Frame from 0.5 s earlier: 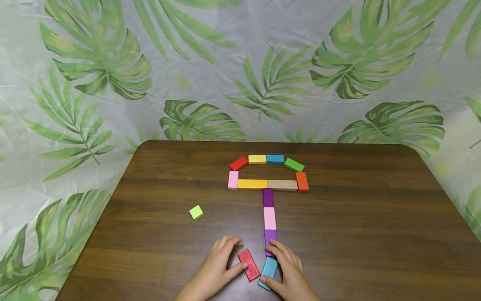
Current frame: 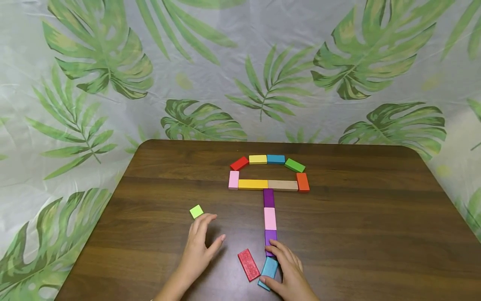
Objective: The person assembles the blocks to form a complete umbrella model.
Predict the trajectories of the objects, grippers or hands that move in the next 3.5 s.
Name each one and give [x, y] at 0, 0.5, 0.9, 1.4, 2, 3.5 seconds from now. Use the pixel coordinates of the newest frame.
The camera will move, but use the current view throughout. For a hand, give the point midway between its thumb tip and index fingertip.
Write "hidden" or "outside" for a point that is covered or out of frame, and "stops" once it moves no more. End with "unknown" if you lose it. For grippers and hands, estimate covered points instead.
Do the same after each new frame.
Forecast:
small lime green square block: [196, 212] [196, 212] [196, 212] [196, 212] [210, 212] [244, 239]
left hand: [224, 225] [208, 211] [203, 212] [201, 212] [214, 213] [247, 236]

